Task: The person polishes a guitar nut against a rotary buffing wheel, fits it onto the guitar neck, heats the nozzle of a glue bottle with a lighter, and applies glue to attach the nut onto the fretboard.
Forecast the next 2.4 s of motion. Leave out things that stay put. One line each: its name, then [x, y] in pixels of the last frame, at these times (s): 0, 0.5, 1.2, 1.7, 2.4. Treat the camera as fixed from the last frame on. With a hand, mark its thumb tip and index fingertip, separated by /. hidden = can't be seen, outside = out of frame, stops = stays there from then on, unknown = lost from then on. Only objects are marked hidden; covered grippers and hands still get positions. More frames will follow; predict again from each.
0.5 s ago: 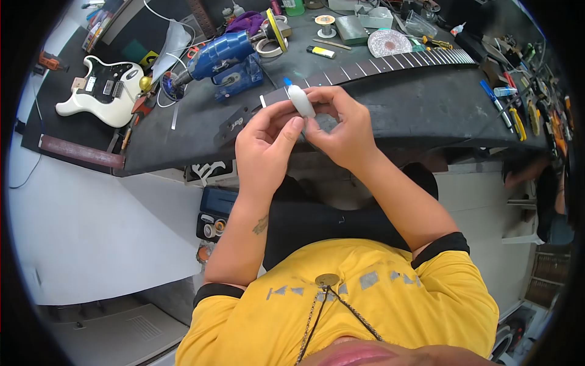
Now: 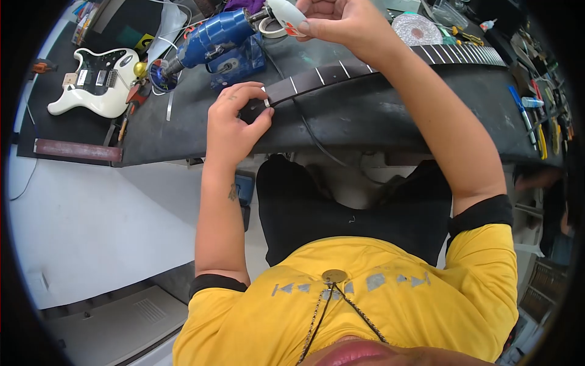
white glue bottle with blue nozzle: [287, 16] [295, 32] [304, 37] stops
right hand: [297, 29]/[296, 15] [304, 41]/[302, 30] [313, 43]/[301, 33] stops

